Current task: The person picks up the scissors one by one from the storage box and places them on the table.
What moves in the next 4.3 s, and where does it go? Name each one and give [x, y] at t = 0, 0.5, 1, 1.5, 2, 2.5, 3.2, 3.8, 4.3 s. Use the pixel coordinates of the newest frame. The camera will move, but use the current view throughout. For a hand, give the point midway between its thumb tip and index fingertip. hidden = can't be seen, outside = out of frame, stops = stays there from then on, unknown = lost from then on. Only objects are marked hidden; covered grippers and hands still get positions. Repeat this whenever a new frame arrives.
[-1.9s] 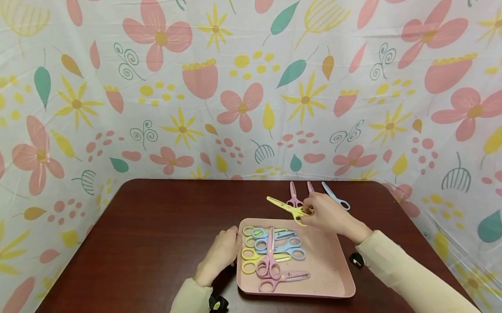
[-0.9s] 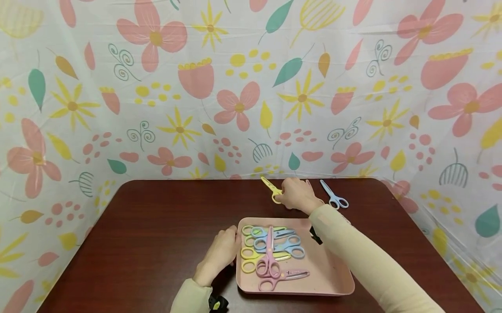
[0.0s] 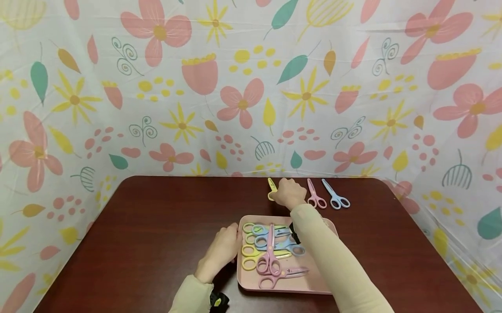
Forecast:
right hand: [284, 195] [283, 196] [281, 200] [280, 200] [284, 194] [288, 193] [292, 200] [306, 227] [308, 240]

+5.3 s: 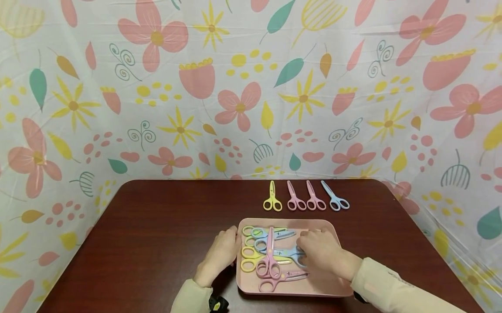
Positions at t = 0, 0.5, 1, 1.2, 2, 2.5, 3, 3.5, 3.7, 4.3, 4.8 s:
light blue scissors: [289, 253] [293, 254] [298, 252] [305, 250] [271, 201] [257, 186] [253, 184] [252, 188] stops
right hand: [312, 256] [318, 256] [324, 252] [327, 249] [297, 204] [277, 194] [266, 191] [263, 192] [260, 192] [258, 190] [256, 198]

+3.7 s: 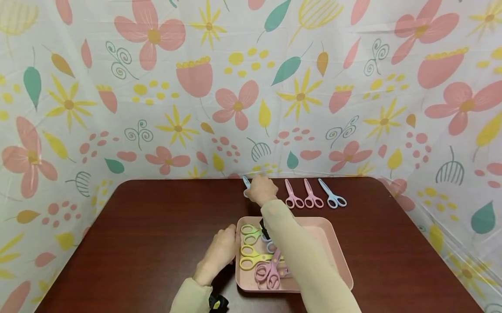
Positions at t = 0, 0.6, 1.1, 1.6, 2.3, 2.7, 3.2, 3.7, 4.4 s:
light blue scissors: [249, 185] [248, 186] [247, 186] [246, 188] [246, 191] [247, 192] [249, 198] stops
right hand: [259, 190] [256, 189] [254, 196] [255, 200] [256, 201] [255, 202] [258, 194] [287, 189] [325, 208]

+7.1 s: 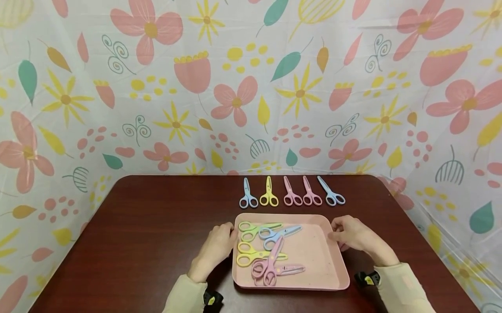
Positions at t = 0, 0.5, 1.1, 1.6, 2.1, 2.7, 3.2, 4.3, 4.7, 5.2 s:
pink scissors: [271, 261] [271, 261] [271, 261] [271, 261] [272, 260] [272, 259] [270, 258] [256, 227] [241, 212] [230, 197]
left hand: [245, 233] [244, 230] [262, 237] [277, 268] [275, 271] [267, 272] [267, 273] [259, 243] [246, 226] [239, 210]

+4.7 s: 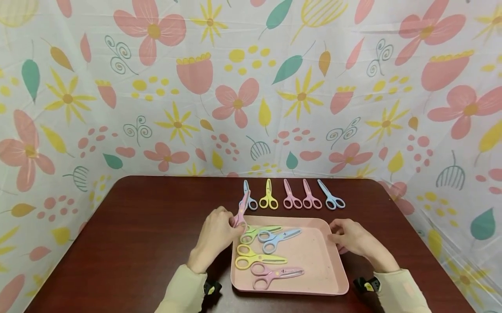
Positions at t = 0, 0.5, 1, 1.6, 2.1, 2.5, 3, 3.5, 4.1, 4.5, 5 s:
pink scissors: [241, 214] [230, 199] [228, 195] stops
left hand: [246, 228] [238, 211] [235, 205] [237, 204] [234, 203] [233, 203] [234, 203] [235, 201] [244, 202] [261, 210] [279, 232]

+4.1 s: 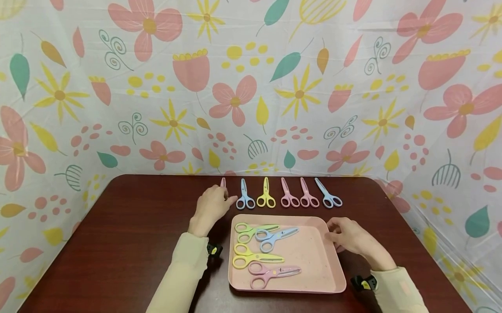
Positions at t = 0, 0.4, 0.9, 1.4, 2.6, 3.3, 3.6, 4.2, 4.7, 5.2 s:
left hand: [241, 200] [259, 209] [276, 230] [279, 244] [276, 238] stops

